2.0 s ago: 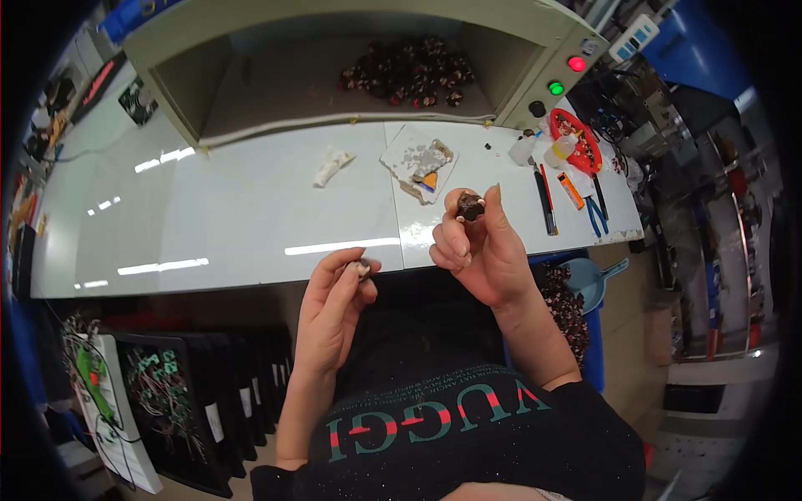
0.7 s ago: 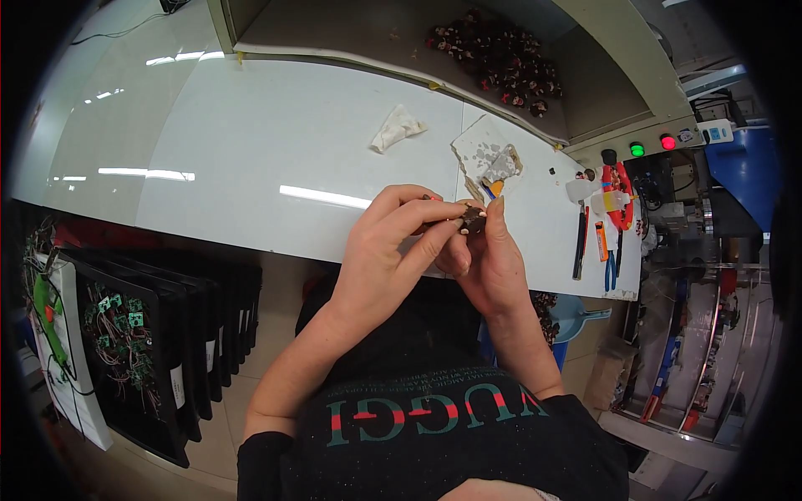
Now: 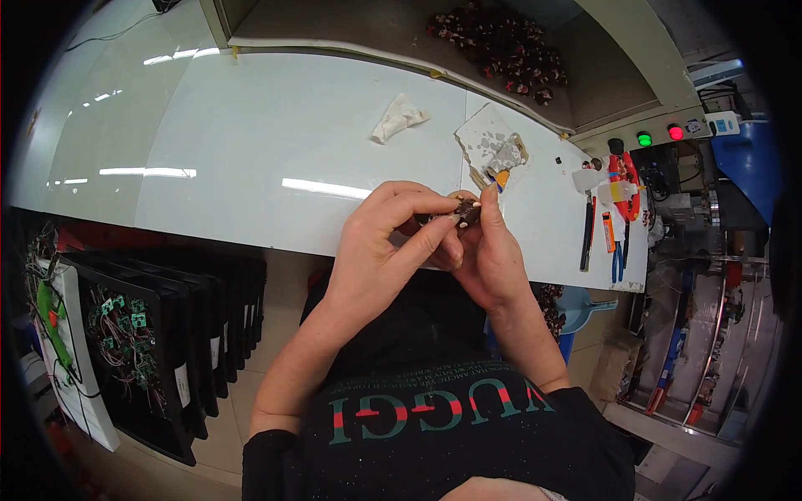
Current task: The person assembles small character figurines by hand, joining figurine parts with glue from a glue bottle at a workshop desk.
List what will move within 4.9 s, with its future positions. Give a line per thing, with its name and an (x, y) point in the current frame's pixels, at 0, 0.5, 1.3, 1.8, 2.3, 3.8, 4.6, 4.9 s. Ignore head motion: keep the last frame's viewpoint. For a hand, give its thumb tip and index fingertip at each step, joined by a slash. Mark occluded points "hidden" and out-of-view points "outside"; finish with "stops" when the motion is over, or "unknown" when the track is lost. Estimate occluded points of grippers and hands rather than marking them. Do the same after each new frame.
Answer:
figurine head with red bow: hidden hidden (426, 184) (444, 186) (503, 220) stops
left hand: (442, 224)/(450, 206) (435, 221)/(441, 206) (434, 202)/(424, 156) (433, 194)/(439, 165) (499, 218)/(506, 204) (503, 236)/(498, 180) (509, 239)/(504, 198) (511, 239)/(503, 198)

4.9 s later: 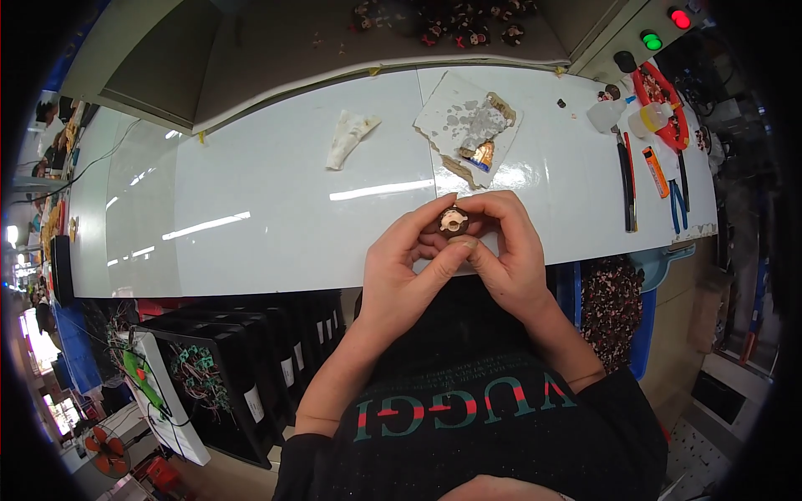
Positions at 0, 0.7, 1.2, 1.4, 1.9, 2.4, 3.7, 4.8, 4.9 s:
figurine head with red bow: (454, 222) (455, 219) (463, 212) (470, 172) hidden hidden hidden hidden hidden
girl figurine with red bow: hidden hidden hidden hidden hidden hidden (465, 97) (476, 207) (475, 208)
left hand: (465, 248)/(450, 198) (461, 247)/(448, 199) (447, 235)/(447, 194) (402, 186)/(423, 157) (327, 37)/(327, 25) (326, 44)/(328, 30) (361, 70)/(367, 45) (459, 218)/(465, 170) (458, 219)/(465, 170)
right hand: (457, 241)/(463, 203) (459, 237)/(463, 201) (469, 229)/(468, 202) (485, 183)/(476, 154) outside outside (469, 90)/(478, 64) (472, 237)/(492, 204) (472, 237)/(491, 205)

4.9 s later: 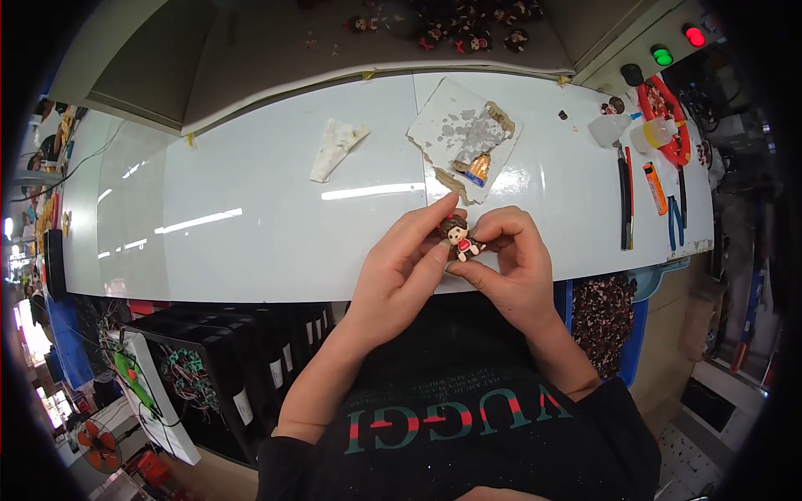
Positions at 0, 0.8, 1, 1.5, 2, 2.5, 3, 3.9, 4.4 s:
girl figurine with red bow: (459, 238) (454, 238) (462, 240) (443, 239) (429, 232) (411, 233) (397, 237) (398, 243) (398, 248)
glue bottle with blue nozzle: (606, 129) (606, 129) (606, 129) (606, 129) (615, 123) (634, 189) (564, 238) (516, 240) (515, 245)
left hand: (439, 250)/(450, 196) (429, 250)/(445, 196) (444, 255)/(453, 196) (431, 249)/(430, 189) (409, 231)/(424, 183) (395, 234)/(408, 187) (379, 242)/(402, 193) (379, 243)/(405, 200) (380, 248)/(409, 204)
right hand: (454, 268)/(477, 235) (453, 265)/(473, 235) (457, 267)/(479, 237) (585, 257)/(609, 234) (615, 124)/(636, 121) (610, 192)/(622, 169) (513, 263)/(532, 225) (470, 273)/(488, 235) (470, 278)/(491, 240)

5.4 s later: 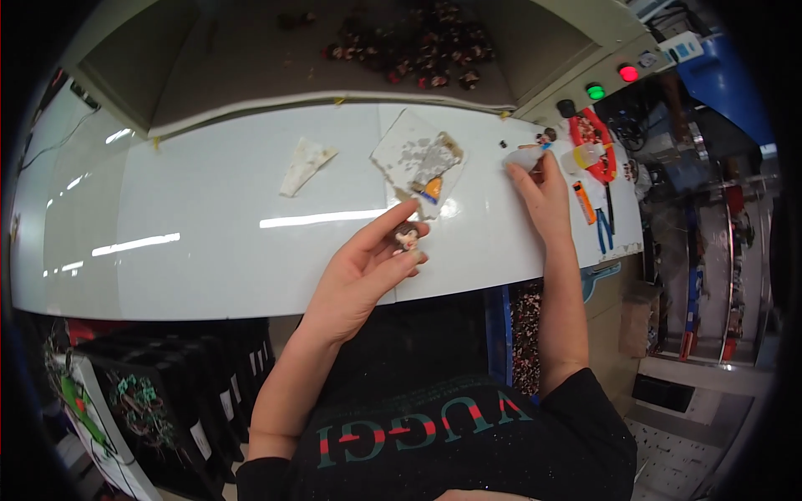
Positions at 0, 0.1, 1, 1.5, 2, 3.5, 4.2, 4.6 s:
girl figurine with red bow: (406, 239) (407, 239) (438, 244) (430, 241) (419, 230) (480, 232) stops
glue bottle with blue nozzle: (525, 158) (527, 161) (550, 159) stops
left hand: (411, 257)/(411, 206) (412, 257)/(408, 204) (443, 257)/(426, 199) (431, 238)/(420, 195) (423, 244)/(412, 185) (498, 252)/(475, 195) stops
right hand: (515, 170)/(524, 155) (514, 173)/(531, 154) (434, 255)/(434, 225) (434, 252)/(439, 235) (426, 239)/(423, 213) (482, 245)/(479, 222) stops

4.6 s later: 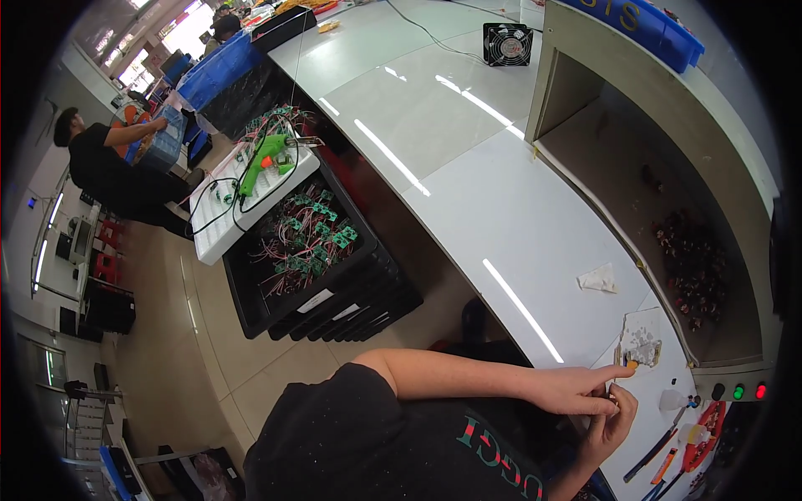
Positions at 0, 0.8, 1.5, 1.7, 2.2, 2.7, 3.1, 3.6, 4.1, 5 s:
left hand: (609, 411)/(627, 372) (613, 410)/(631, 371) (616, 411)/(634, 373) (617, 410)/(635, 371) (614, 417)/(634, 378) (606, 414)/(628, 384) (607, 419)/(624, 387) (610, 423)/(622, 392) (612, 399)/(625, 392) (608, 419)/(633, 391)
right hand: (600, 404)/(613, 389) (606, 405)/(618, 391) (609, 406)/(620, 392) (607, 406)/(620, 392) (605, 407)/(629, 392) (600, 406)/(629, 398) stops

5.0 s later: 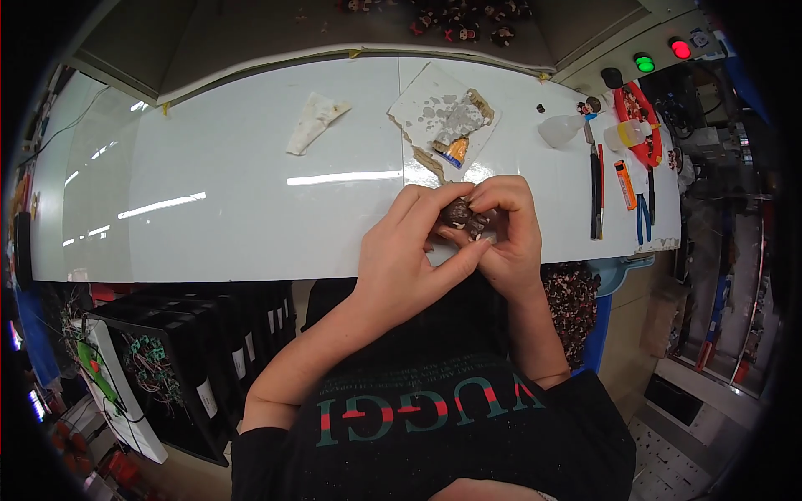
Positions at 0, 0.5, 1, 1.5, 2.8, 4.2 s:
girl figurine with red bow: (466, 218) (466, 215) (457, 214) (440, 215) hidden hidden
left hand: (472, 243)/(467, 188) (481, 241)/(462, 190) (468, 235)/(460, 186) (444, 238)/(445, 186) (378, 214)/(392, 163) (399, 107)/(396, 92)
right hand: (447, 233)/(477, 204) (451, 233)/(482, 201) (457, 231)/(478, 200) (450, 228)/(471, 202) (609, 310)/(619, 284) (485, 213)/(481, 196)

